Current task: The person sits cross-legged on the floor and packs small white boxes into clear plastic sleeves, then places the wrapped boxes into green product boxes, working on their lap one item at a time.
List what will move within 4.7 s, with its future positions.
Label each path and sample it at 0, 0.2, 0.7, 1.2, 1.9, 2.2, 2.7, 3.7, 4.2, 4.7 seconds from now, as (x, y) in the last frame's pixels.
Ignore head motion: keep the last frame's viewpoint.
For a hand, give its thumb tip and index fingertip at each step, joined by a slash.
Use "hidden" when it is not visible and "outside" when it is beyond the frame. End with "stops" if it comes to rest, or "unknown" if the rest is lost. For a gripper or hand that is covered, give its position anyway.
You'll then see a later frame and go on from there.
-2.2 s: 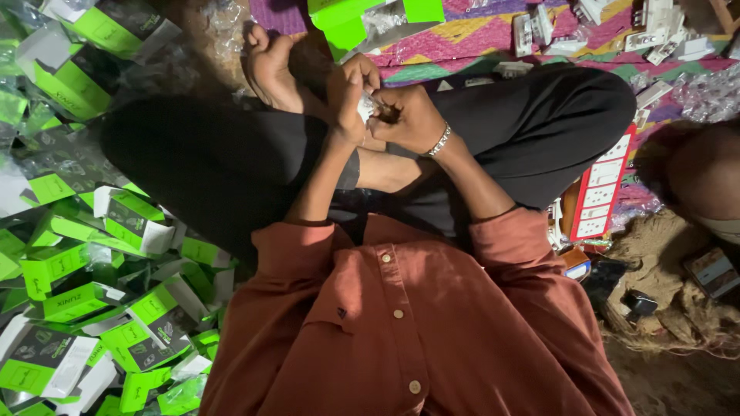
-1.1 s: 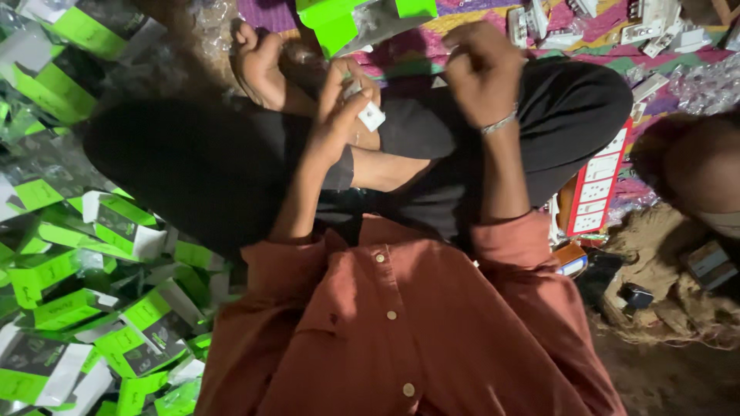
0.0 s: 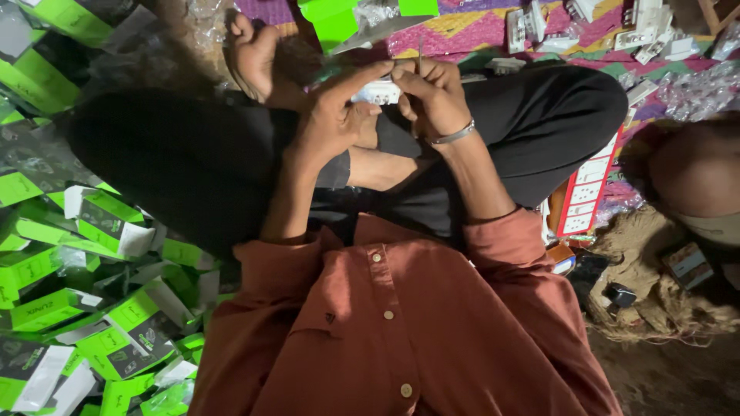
white switch module: (377, 92) (382, 86) (345, 72) (352, 69) (374, 71) (369, 75) (351, 66) hidden hidden hidden
white switch module: (516, 31) (516, 31) (516, 31) (516, 31) (516, 31) (516, 31) (516, 31) (516, 31) (516, 31) (460, 48)
thin screwdriver: (419, 62) (419, 56) (385, 76) hidden hidden hidden (402, 64) (407, 67) stops
left hand: (371, 106)/(388, 61) (377, 100)/(399, 79) (334, 67)/(349, 50) (350, 74)/(341, 53) (372, 89)/(374, 40) (364, 78)/(372, 48) (346, 78)/(351, 46) (607, 7)/outside (27, 238)/(10, 247) (381, 77)/(364, 83)
right hand: (398, 72)/(392, 79) (398, 77)/(394, 82) (378, 96)/(388, 95) (379, 110)/(388, 67) (375, 98)/(372, 54) (374, 97)/(366, 56) (372, 91)/(380, 59) (376, 72)/(384, 64) (412, 80)/(424, 58) (481, 19)/outside

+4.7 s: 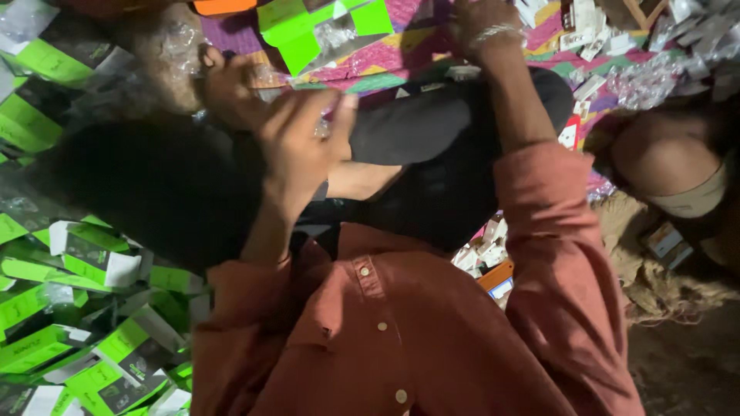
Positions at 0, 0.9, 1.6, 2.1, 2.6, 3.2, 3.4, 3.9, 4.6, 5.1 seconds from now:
white switch module: (421, 61) (357, 89) (347, 88) (305, 81) (345, 93) (345, 94) (343, 92) (345, 94) (343, 90) (356, 105)
thin screwdriver: (375, 87) (371, 92) hidden hidden (364, 93) (361, 94) (361, 91) (361, 88) hidden hidden
left hand: (346, 92)/(332, 98) (354, 90)/(353, 66) (328, 74)/(348, 68) (286, 85)/(313, 69) (336, 97)/(346, 82) (344, 98)/(352, 88) (340, 93)/(352, 83) (338, 89)/(342, 78) (331, 86)/(334, 62) (364, 101)/(358, 80)
right hand: (441, 35)/(457, 2) (381, 97)/(373, 85) (361, 97)/(363, 93) (358, 124)/(355, 108) (358, 106)/(367, 104) (356, 105)/(370, 104) (355, 102)/(368, 100) (354, 104)/(375, 101) (359, 100)/(361, 81) (376, 89)/(382, 90)

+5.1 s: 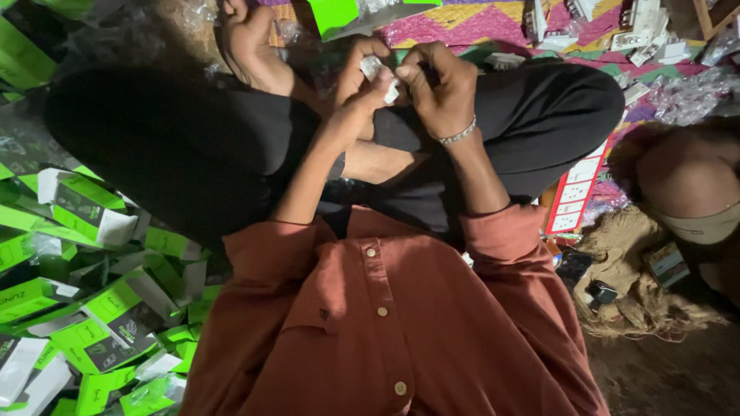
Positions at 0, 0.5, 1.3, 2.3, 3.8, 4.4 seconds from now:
white switch module: (379, 79) (399, 115) (370, 84) (343, 52) hidden hidden
left hand: (388, 75)/(385, 52) (401, 136)/(422, 109) (381, 95)/(393, 86) (358, 60)/(347, 24) (365, 64)/(362, 50) (324, 58)/(326, 48)
right hand: (405, 64)/(412, 67) (475, 28)/(470, 23) (440, 78)/(442, 65) (391, 37)/(389, 24) (371, 50)/(378, 50) (505, 19)/(503, 17)

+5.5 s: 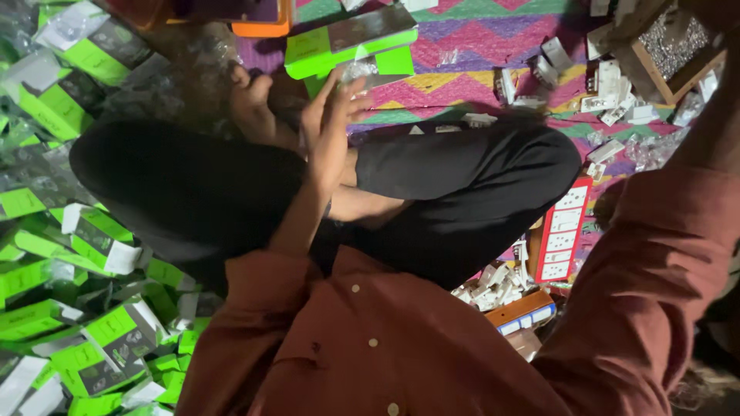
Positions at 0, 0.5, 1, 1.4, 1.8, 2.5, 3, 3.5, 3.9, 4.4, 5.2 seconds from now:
white switch module: (505, 86) (505, 86) (485, 84) (470, 83) (472, 106) (380, 146) (366, 130) (358, 121) (358, 125) (363, 126) (369, 130)
thin screwdriver: hidden hidden hidden (488, 68) hidden hidden (381, 137) (379, 135) (377, 134) (376, 131) (381, 113)
left hand: (339, 92)/(346, 74) (322, 116)/(332, 108) (329, 117)/(338, 111) (382, 144)/(385, 138) (388, 228)/(401, 222) (375, 128)/(386, 113) (361, 124)/(366, 100) (366, 125)/(357, 99) (359, 129)/(352, 102) (365, 132)/(358, 107) (374, 138)/(366, 105)

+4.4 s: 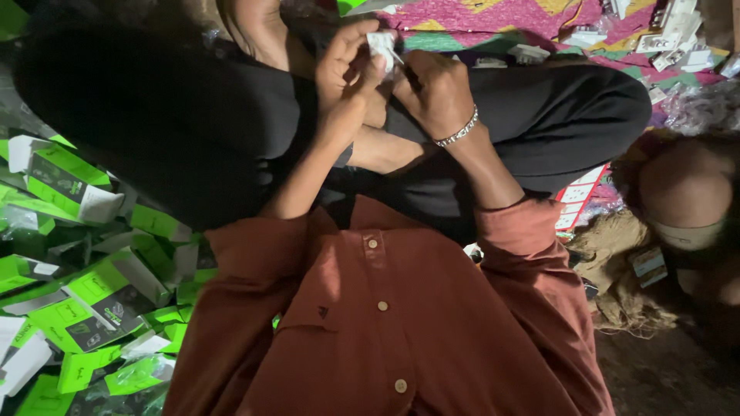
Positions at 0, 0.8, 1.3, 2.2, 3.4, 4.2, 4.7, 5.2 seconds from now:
white switch module: (383, 50) (386, 55) (400, 54) (381, 24) (375, 50) (352, 47) stops
thin screwdriver: (397, 58) (405, 35) (417, 27) (440, 12) (421, 42) (397, 55) (420, 58) hidden
clear plastic sleeve: hidden hidden (417, 40) (404, 37) (397, 34) (375, 46) (378, 51) (384, 49)
left hand: (385, 58)/(378, 23) (391, 66)/(385, 22) (401, 65)/(401, 21) (384, 38)/(394, 1) (396, 57)/(386, 18) (376, 55)/(366, 22) (379, 60)/(370, 41) (375, 53)/(363, 33)
right hand: (397, 72)/(404, 62) (407, 59)/(416, 47) (425, 37)/(433, 27) (437, 23)/(441, 19) (403, 51)/(404, 40) (378, 75)/(385, 62) (388, 79)/(396, 69) (417, 25)/(430, 9)

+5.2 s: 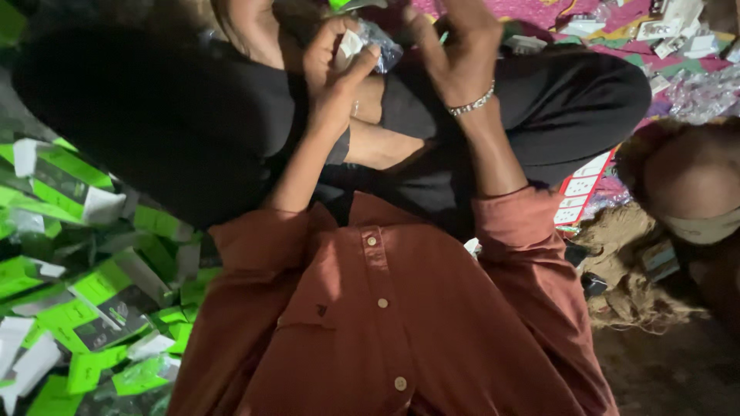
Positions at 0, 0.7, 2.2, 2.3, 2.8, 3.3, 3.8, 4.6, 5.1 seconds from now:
white switch module: (348, 49) (423, 2) hidden hidden hidden hidden hidden hidden hidden
white switch module: hidden hidden outside (474, 34) (396, 38) (395, 45) (397, 51) (383, 42) (400, 50)
left hand: (372, 50)/(359, 30) (406, 19)/outside (401, 73)/(397, 43) (415, 73)/(407, 19) (378, 44)/(390, 15) (390, 41)/(405, 33) (390, 40)/(409, 44) (372, 31)/(388, 22) (385, 42)/(396, 43)
right hand: (412, 19)/(424, 3) (399, 97)/(409, 73) outside (517, 11)/outside (440, 45)/(444, 26) (416, 56)/(417, 42) (410, 56)/(413, 62) (402, 61)/(411, 47) (411, 58)/(420, 57)

